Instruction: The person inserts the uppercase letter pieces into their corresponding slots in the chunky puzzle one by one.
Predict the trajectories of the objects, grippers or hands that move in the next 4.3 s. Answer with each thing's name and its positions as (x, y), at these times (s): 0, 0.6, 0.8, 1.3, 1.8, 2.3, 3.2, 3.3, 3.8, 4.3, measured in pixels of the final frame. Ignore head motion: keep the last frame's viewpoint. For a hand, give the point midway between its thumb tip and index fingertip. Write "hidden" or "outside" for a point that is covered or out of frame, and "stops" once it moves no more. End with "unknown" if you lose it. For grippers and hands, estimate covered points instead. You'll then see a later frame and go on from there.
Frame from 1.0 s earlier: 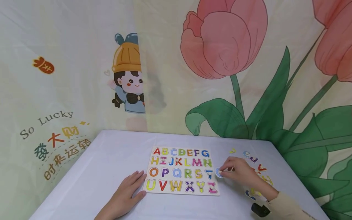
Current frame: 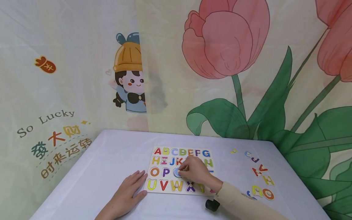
yellow-green letter L piece: (234, 152) (234, 152) (234, 152) (234, 152) (234, 152) (233, 152) (229, 159) stops
right hand: (177, 173) (175, 173) (175, 173) (204, 160) (234, 152) (234, 153) (231, 163) stops

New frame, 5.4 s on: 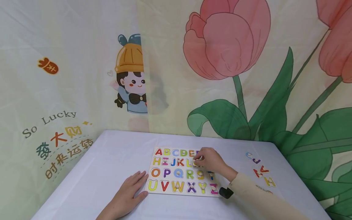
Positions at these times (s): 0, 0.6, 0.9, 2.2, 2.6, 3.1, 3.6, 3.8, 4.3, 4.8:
yellow-green letter L piece: (195, 163) (188, 162) stops
light blue letter C piece: (249, 155) (249, 155) (249, 155) (249, 155) (249, 155) (242, 154) (204, 150) (188, 151) (176, 152) (175, 153)
right hand: (193, 163) (185, 163) (185, 164) (248, 155) (250, 158) (243, 155) (203, 150) (187, 151) (174, 152) (173, 152)

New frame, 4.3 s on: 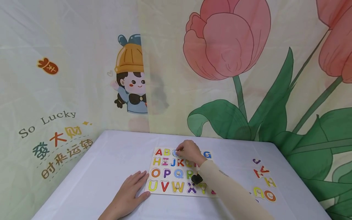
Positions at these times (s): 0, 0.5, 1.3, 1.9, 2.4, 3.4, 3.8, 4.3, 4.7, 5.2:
purple letter P piece: (256, 161) (256, 161) (256, 161) (256, 161) (256, 161) (243, 166) (235, 171) (236, 171) (236, 171) (226, 168)
right hand: (174, 153) (173, 152) (185, 150) (248, 160) (257, 164) (242, 167) (235, 172) (234, 171) (233, 172) (224, 168)

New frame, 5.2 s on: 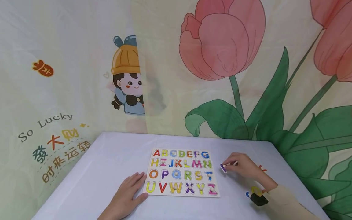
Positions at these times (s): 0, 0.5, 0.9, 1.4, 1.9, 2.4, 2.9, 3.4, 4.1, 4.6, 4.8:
purple letter P piece: (224, 167) (178, 173) (164, 174) stops
blue letter J piece: (249, 195) (249, 195) (249, 195) (249, 195) (249, 195) (249, 195) (249, 195) (242, 188) (228, 183) stops
right hand: (221, 168) (176, 173) (163, 174) (162, 175) (164, 173) (210, 181) (248, 198) (243, 192) (228, 186) stops

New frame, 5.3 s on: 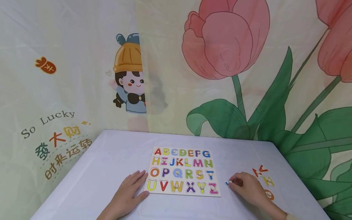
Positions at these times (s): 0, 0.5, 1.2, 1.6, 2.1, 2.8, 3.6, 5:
blue letter J piece: (228, 183) (217, 177) (173, 163) stops
yellow letter U piece: (258, 192) (258, 192) (258, 192) (258, 192) (258, 192) (258, 192) (257, 191) (228, 176)
right hand: (228, 185) (215, 178) (173, 162) (170, 161) (169, 162) (186, 162) (254, 192) (227, 178)

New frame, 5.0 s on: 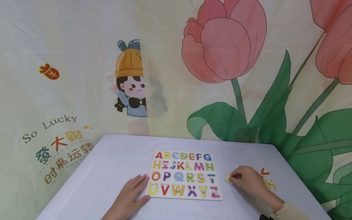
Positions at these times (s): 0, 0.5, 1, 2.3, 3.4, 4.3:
yellow letter U piece: (230, 179) (229, 179) (230, 180) (186, 183) (153, 189) (153, 189)
right hand: (229, 181) (229, 182) (229, 180) (185, 184) (155, 190) (150, 190)

